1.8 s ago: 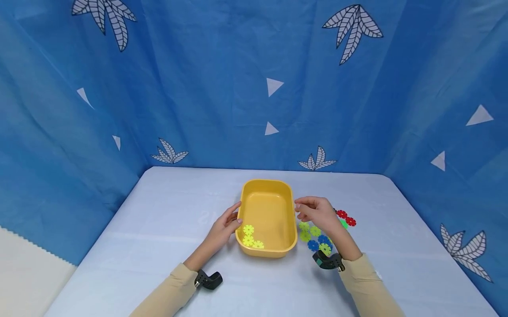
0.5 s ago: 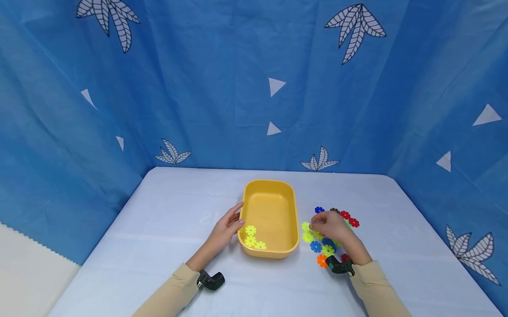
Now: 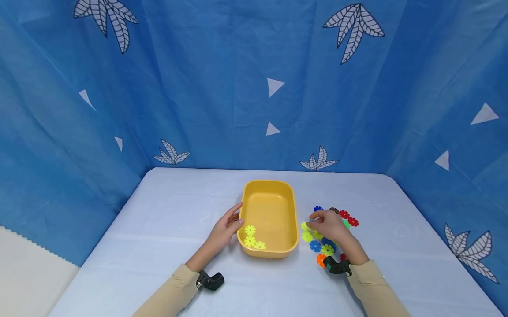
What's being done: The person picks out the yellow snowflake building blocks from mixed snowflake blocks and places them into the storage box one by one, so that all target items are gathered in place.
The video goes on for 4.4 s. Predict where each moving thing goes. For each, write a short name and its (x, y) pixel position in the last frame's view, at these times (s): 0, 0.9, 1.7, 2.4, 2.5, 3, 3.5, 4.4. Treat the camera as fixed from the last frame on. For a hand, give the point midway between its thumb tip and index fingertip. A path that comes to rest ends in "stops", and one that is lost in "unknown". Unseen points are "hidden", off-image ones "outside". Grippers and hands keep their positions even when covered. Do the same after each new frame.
right hand: (310, 225) (310, 234) (308, 232) (306, 233) (306, 232) (306, 233) (306, 233) (300, 229)

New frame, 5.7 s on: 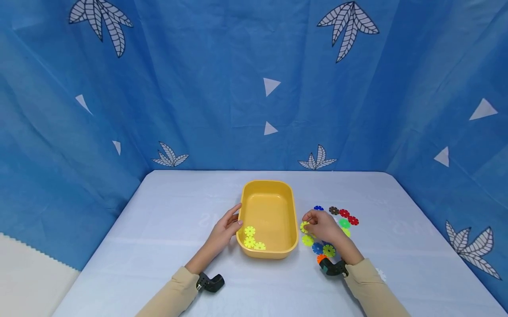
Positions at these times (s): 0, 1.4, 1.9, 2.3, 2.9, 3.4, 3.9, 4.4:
yellow snowflake block: (305, 226) (309, 211) (284, 212) (266, 218) (261, 230) (262, 230) (258, 236) (258, 236)
right hand: (304, 227) (308, 208) (283, 210) (264, 217) (258, 230) (260, 231) (258, 229) (255, 229)

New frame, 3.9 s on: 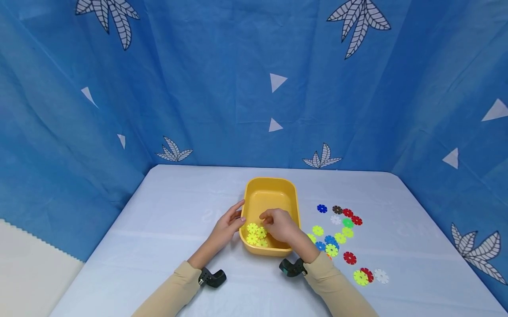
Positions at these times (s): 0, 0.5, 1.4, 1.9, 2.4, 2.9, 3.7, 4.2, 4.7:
right hand: (261, 226) (258, 226) (261, 216) (294, 200) (328, 215) (339, 228) (348, 230) (350, 235) (347, 235)

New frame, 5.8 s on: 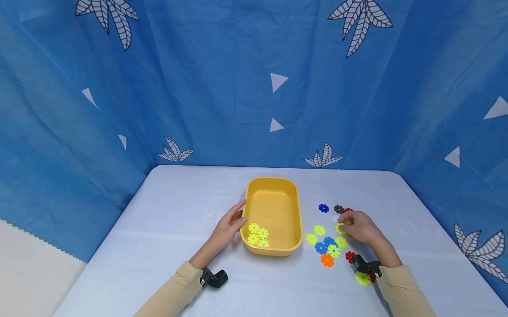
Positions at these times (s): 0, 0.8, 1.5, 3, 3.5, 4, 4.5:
yellow snowflake block: (340, 228) (321, 215) (282, 212) (270, 221) (263, 223) stops
right hand: (341, 228) (321, 213) (282, 209) (268, 220) stops

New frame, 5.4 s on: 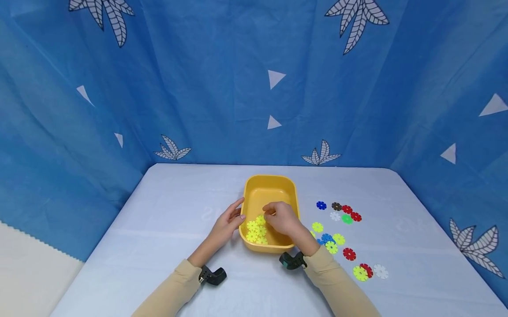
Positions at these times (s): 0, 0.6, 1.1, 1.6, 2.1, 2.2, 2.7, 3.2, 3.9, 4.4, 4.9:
right hand: (263, 215) (272, 201) (314, 197) (320, 211) (322, 217) (322, 218) (320, 224) (318, 229) (318, 230) (320, 230) (318, 226)

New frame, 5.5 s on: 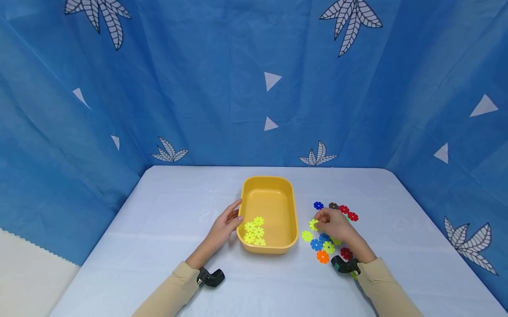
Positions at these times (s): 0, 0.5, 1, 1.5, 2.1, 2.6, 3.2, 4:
yellow snowflake block: (314, 225) (314, 225) (314, 224) (312, 214) (300, 206) (279, 208) (263, 215) (265, 222)
right hand: (316, 225) (315, 225) (315, 223) (312, 212) (301, 203) (280, 205) (263, 214) (266, 220)

